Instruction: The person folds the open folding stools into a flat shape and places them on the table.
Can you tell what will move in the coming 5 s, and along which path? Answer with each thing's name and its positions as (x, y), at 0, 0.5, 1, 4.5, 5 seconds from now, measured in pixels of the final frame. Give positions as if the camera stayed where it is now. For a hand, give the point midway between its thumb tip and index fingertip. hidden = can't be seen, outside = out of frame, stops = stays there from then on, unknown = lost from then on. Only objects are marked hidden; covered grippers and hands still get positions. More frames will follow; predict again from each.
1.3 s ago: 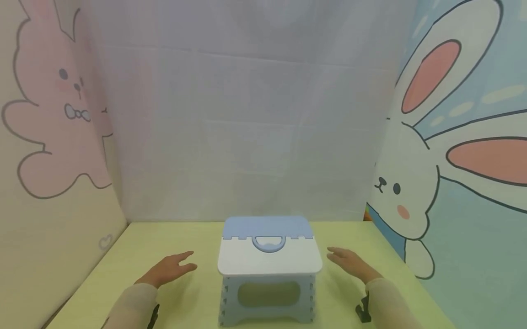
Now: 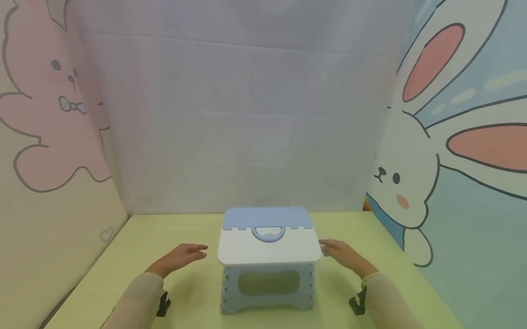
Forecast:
left hand: (205, 251) (210, 251) (211, 253) (227, 260) (228, 260)

